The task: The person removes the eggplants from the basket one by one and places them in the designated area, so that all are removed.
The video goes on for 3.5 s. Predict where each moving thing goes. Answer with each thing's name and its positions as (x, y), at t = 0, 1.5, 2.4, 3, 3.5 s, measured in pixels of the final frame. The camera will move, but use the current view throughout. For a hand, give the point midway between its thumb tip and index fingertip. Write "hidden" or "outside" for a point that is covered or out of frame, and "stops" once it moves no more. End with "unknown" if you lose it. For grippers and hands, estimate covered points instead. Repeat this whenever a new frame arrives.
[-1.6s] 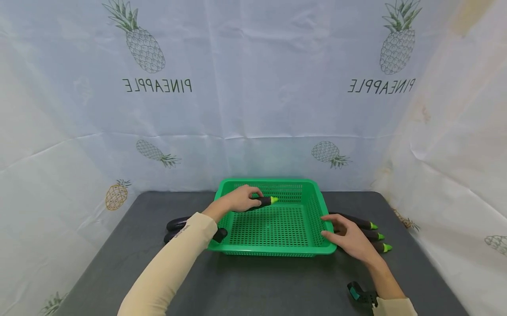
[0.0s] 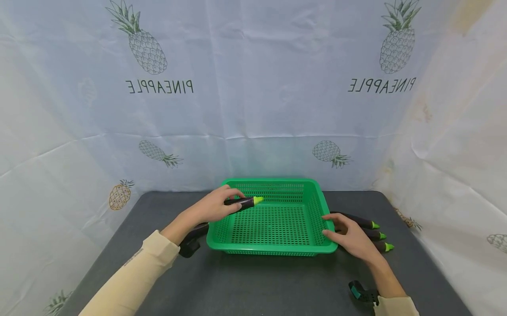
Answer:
dark purple eggplant with green stem: (242, 204) (200, 209) (193, 223) (194, 232) (196, 238)
left hand: (242, 205) (198, 209) (192, 227) (197, 237) (198, 243)

